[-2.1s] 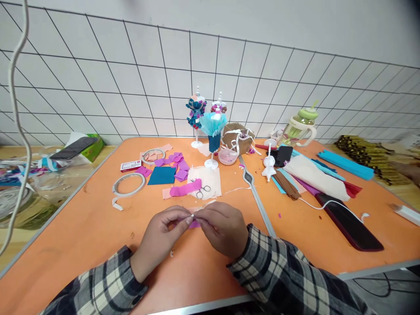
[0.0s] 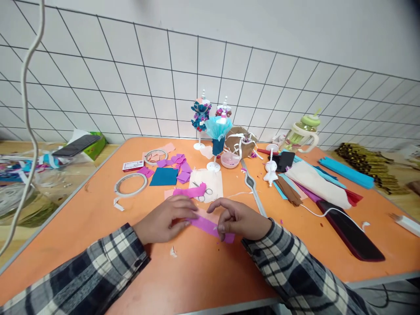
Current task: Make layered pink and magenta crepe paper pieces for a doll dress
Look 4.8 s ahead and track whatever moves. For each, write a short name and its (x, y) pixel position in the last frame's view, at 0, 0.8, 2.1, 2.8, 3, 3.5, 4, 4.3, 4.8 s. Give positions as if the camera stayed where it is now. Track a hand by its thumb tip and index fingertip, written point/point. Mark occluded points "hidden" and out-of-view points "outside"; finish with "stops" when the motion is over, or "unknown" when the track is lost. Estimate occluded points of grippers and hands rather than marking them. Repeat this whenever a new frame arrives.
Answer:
layered pink and magenta crepe paper strip: (207, 224) (192, 222) (207, 220) (218, 229) (210, 229) (210, 229) (210, 229) (212, 229) (207, 228)
strip of white double-sided tape: hidden hidden (205, 212) (207, 215) (199, 215) (197, 217) (198, 212) (195, 212) (193, 214)
left hand: (189, 222)/(201, 218) (188, 210)/(191, 218) (197, 223)/(203, 222) (193, 234)/(201, 230) (187, 214)/(190, 216) (196, 216)/(198, 216) (189, 217)/(193, 220) (194, 242)/(199, 232) (193, 242)/(197, 229)
right hand: (213, 231)/(209, 216) (200, 228)/(197, 224) (212, 211)/(212, 208) (217, 212)/(211, 209) (206, 213)/(204, 211) (204, 214)/(206, 210) (205, 211)/(205, 206) (201, 212)/(201, 208) (199, 212)/(199, 209)

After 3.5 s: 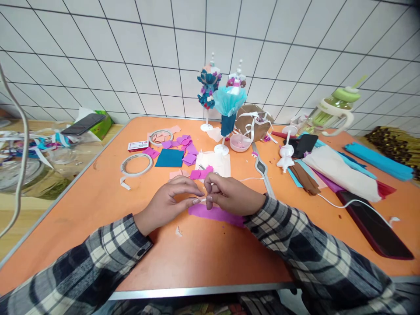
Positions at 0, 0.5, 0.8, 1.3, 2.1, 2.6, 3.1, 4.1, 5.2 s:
layered pink and magenta crepe paper strip: (215, 213) (215, 213) (217, 212) (212, 211) (206, 210) (202, 209) (200, 210) (206, 212) (206, 212)
strip of white double-sided tape: (202, 200) (204, 195) (201, 195) (197, 195) (194, 197) (194, 197) (193, 197) (197, 199) (203, 202)
left hand: (201, 199)/(203, 198) (193, 199)/(198, 202) (199, 223)/(203, 214) (197, 223)/(202, 211) (194, 222)/(197, 212) (192, 225)/(197, 212) (192, 228)/(198, 209) (180, 223)/(190, 212) (179, 225)/(188, 210)
right hand: (209, 197)/(211, 193) (210, 194)/(211, 190) (207, 195)/(207, 191) (205, 195)/(205, 192) (202, 196)/(202, 194) (202, 195)/(200, 194) (200, 194)/(198, 193) (214, 200)/(215, 197) (224, 203)/(224, 203)

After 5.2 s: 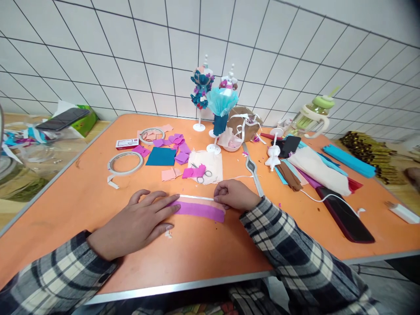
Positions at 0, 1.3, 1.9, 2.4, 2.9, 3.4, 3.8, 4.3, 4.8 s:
layered pink and magenta crepe paper strip: (199, 209) (199, 209) (199, 209) (199, 209) (199, 209) (194, 206) (203, 198) (198, 202) (195, 201)
strip of white double-sided tape: (197, 198) (200, 199) (198, 199) (205, 200) (205, 200) (191, 195) (204, 185) (201, 189) (193, 189)
left hand: (171, 223)/(180, 208) (180, 224)/(187, 203) (179, 225)/(187, 201) (179, 225)/(187, 202) (176, 219)/(185, 192) (160, 193)/(166, 183) (191, 189)/(189, 196) stops
right hand: (216, 200)/(216, 200) (217, 201)/(222, 196) (195, 220)/(195, 199) (223, 216)/(219, 202) (215, 197)/(208, 192) (187, 200)/(189, 197) (197, 193)/(197, 191) (198, 196)/(197, 186) (199, 187)/(201, 178)

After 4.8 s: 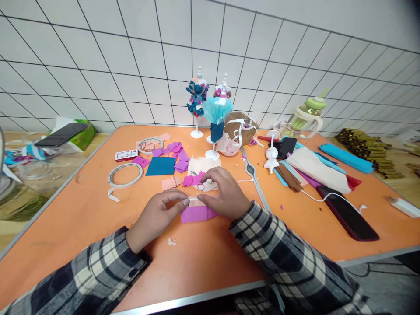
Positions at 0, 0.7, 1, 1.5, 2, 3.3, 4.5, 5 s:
right hand: (200, 196)/(202, 186) (194, 202)/(196, 203) (194, 202)/(196, 206) (196, 199)/(195, 202) (197, 202)/(196, 203) (195, 202)/(197, 205) (194, 203)/(195, 204) (197, 204)/(198, 206)

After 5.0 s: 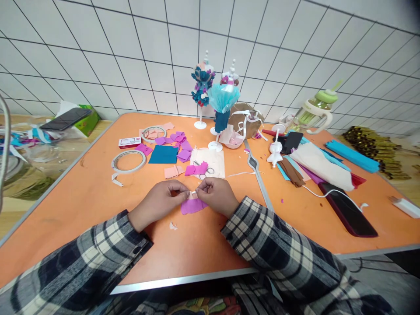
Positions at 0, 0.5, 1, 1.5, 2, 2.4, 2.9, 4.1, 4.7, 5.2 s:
layered pink and magenta crepe paper strip: (193, 204) (191, 206) (198, 203) (198, 205) (197, 206) (195, 209) (189, 212) (180, 216) (179, 217) (189, 224)
strip of white double-sided tape: (193, 192) (192, 194) (192, 195) (195, 194) (196, 196) (194, 197) (190, 201) hidden hidden hidden
left hand: (189, 193)/(189, 199) (184, 199)/(181, 201) (189, 235)/(198, 207) (185, 243)/(191, 214) (184, 245)/(190, 214) (177, 243)/(182, 216) (171, 251)/(175, 224) (171, 247)/(172, 219) (171, 247)/(174, 218) (166, 246)/(171, 217)
right hand: (197, 192)/(199, 195) (197, 194)/(197, 196) (198, 193)/(198, 195) (201, 189)/(200, 191) (205, 192)/(203, 195) (200, 192)/(198, 194) (199, 196)/(196, 198) (185, 209)/(176, 206) (181, 214)/(170, 207) (185, 205)/(176, 205)

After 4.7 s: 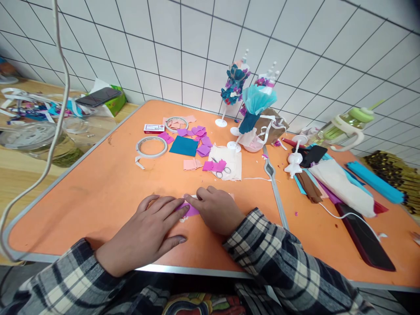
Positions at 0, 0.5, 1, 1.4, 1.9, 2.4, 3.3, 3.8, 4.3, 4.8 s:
layered pink and magenta crepe paper strip: (192, 208) (202, 217) (208, 212) (209, 191) (210, 198) (209, 196) (210, 197) (210, 200) stops
left hand: (184, 236)/(189, 208) (181, 233)/(188, 206) (209, 190)/(202, 194) (214, 180)/(211, 184) (216, 187)/(214, 189) (214, 190)/(213, 192) (216, 189)/(215, 189) (215, 190)/(214, 194) stops
right hand: (196, 206)/(185, 196) (202, 198)/(192, 196) (212, 187)/(207, 187) (219, 187)/(216, 185) (216, 187)/(215, 188) (217, 189)/(212, 188) (218, 187)/(214, 188) (217, 190)/(213, 191) stops

